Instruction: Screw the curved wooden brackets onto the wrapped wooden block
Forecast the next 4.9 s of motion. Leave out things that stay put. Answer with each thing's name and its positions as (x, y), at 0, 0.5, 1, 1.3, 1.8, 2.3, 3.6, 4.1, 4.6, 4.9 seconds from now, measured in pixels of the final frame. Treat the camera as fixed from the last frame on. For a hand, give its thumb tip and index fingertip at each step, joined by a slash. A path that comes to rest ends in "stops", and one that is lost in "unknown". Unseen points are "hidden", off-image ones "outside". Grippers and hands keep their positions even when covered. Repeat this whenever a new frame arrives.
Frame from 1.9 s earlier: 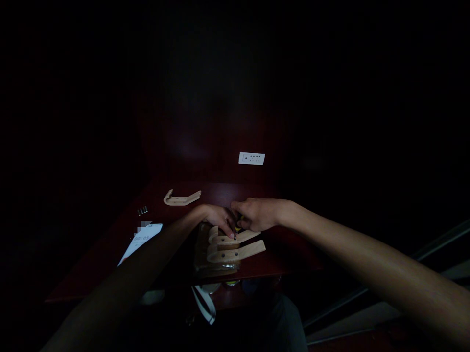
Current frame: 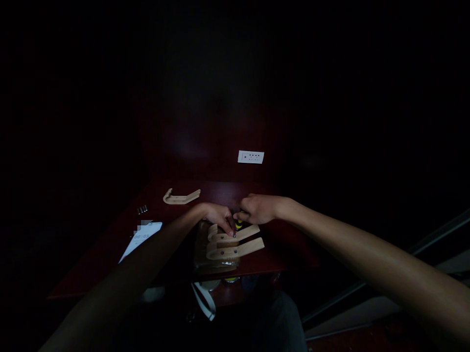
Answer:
right hand: (238, 219)/(244, 219) (240, 223)/(241, 219) (239, 221)/(236, 217) (240, 223)/(240, 216) (236, 222)/(240, 216) (234, 220)/(241, 217) (240, 223)/(237, 217) (239, 221)/(235, 216) stops

